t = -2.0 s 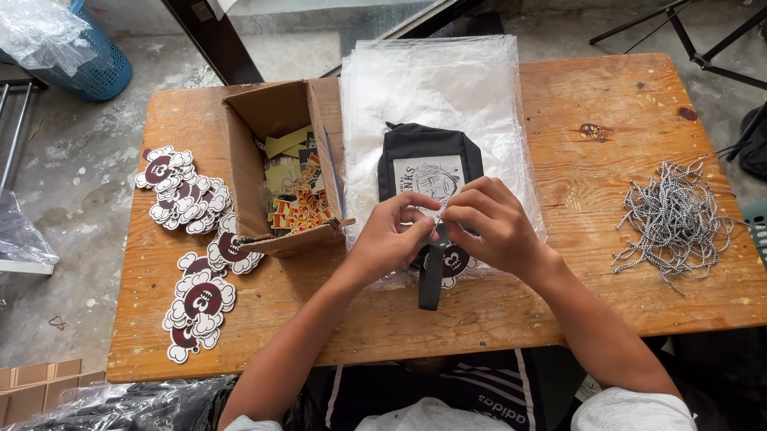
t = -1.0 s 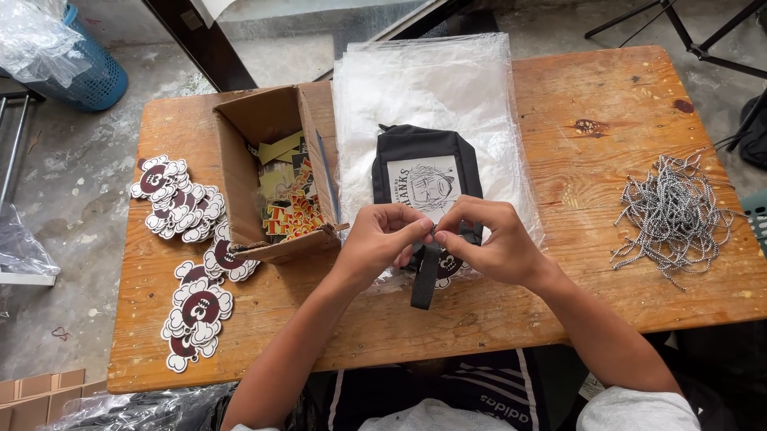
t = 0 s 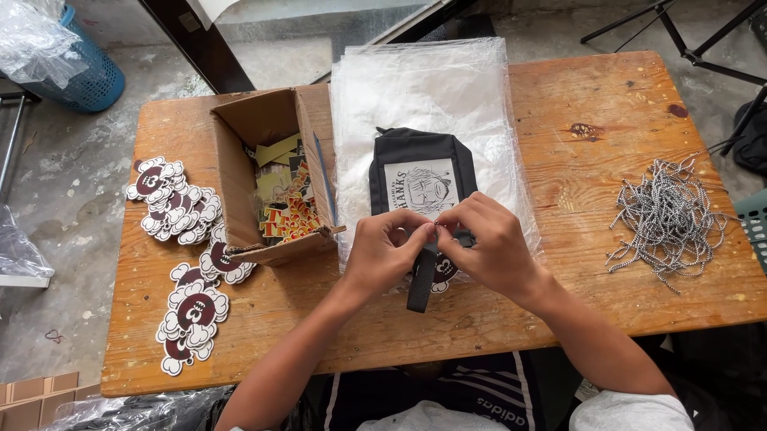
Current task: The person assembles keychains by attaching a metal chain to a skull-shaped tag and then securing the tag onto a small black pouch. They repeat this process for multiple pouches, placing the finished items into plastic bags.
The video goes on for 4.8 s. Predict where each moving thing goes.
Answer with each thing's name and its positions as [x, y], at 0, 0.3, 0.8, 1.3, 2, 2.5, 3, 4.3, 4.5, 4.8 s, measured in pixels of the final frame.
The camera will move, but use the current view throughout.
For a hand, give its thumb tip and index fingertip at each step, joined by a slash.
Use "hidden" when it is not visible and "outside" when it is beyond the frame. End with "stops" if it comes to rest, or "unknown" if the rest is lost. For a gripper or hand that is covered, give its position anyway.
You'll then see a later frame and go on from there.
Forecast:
black pouch with white label and strap: [422, 192] [423, 192] [424, 191] [422, 191] [424, 193] [422, 193] [421, 197] [485, 225] [531, 255] [540, 288]
skull-shaped tag with chain: [442, 267] [441, 269] [444, 273] [441, 269] [445, 266] [441, 267] [440, 265] [515, 266] [556, 288] [572, 311]
left hand: [429, 227]/[435, 223] [426, 230]/[431, 231] [426, 229]/[432, 228] [428, 227]/[433, 227] [433, 224]/[435, 224] [431, 227]/[431, 229] [424, 228]/[421, 225] [498, 249]/[466, 232] [465, 249]/[441, 261] [423, 266]/[415, 254]
right hand: [439, 223]/[434, 223] [442, 227]/[440, 233] [442, 222]/[442, 231] [439, 223]/[437, 228] [446, 225]/[441, 225] [443, 222]/[440, 222] [453, 248]/[459, 245] [518, 296]/[533, 241] [563, 312]/[569, 278] [604, 326]/[590, 306]

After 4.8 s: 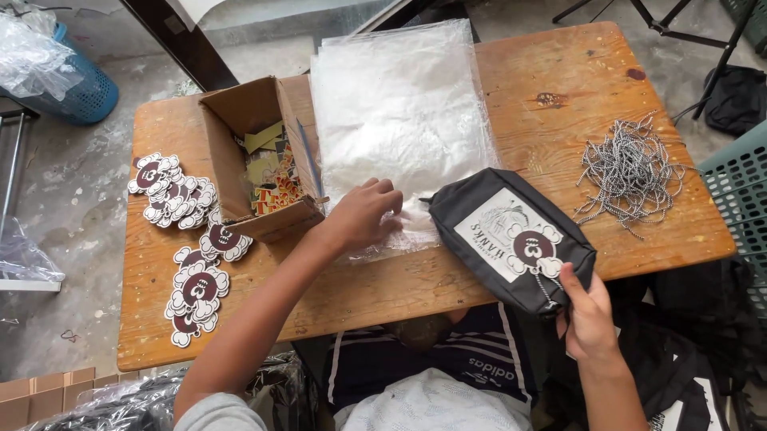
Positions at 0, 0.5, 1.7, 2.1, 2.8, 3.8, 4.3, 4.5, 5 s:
black pouch with white label and strap: [512, 241] [495, 259] [430, 157] [447, 137] stops
skull-shaped tag with chain: [533, 250] [517, 262] [448, 171] [460, 135] [454, 154] stops
clear plastic bag: [405, 136] [414, 136] [415, 144] [421, 149] [412, 144] [416, 150] stops
left hand: [402, 227]/[394, 216] [424, 201]/[418, 202] [440, 196]/[438, 196] [431, 216]/[432, 215] [368, 250]/[362, 240] [294, 220]/[274, 192] [307, 256]/[294, 233] [305, 258]/[293, 233] [299, 252]/[284, 227]
right hand: [565, 264]/[556, 251] [558, 275]/[547, 262] [471, 188]/[466, 170] [461, 165]/[460, 146] [441, 247]/[475, 211] [339, 184]/[352, 168] [260, 149]/[266, 152] [249, 153]/[257, 157] [236, 140]/[246, 151]

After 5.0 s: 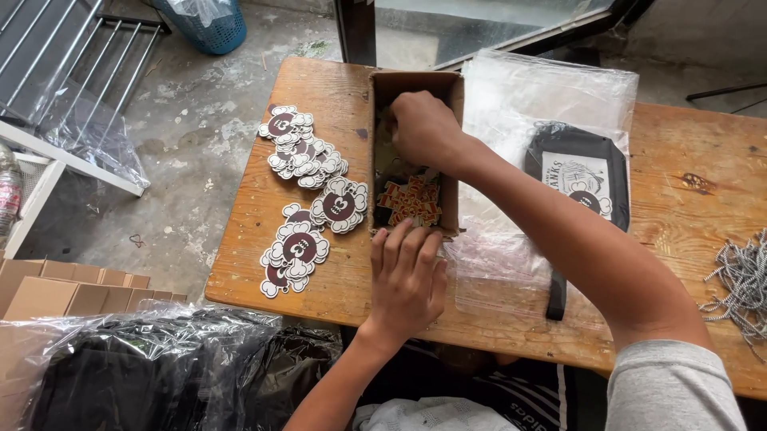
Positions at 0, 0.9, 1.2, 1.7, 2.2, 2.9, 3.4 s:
clear plastic bag: [545, 189] [545, 189] [559, 191] [569, 185] [560, 184] [556, 186] [551, 178]
small white printed sticker: hidden [635, 339] [604, 333] [590, 192] [587, 209] stops
left hand: [444, 261]/[440, 232] [513, 302]/[527, 269] [548, 269]/[547, 268] [587, 270]/[592, 267] [487, 288]/[519, 268] [477, 276]/[481, 275] [495, 222]/[493, 219]
right hand: [397, 127]/[402, 140] [656, 376]/[635, 342] [605, 382]/[597, 333] [543, 228]/[563, 205] [546, 324]/[577, 290] [656, 302]/[643, 302] [673, 244]/[652, 262]

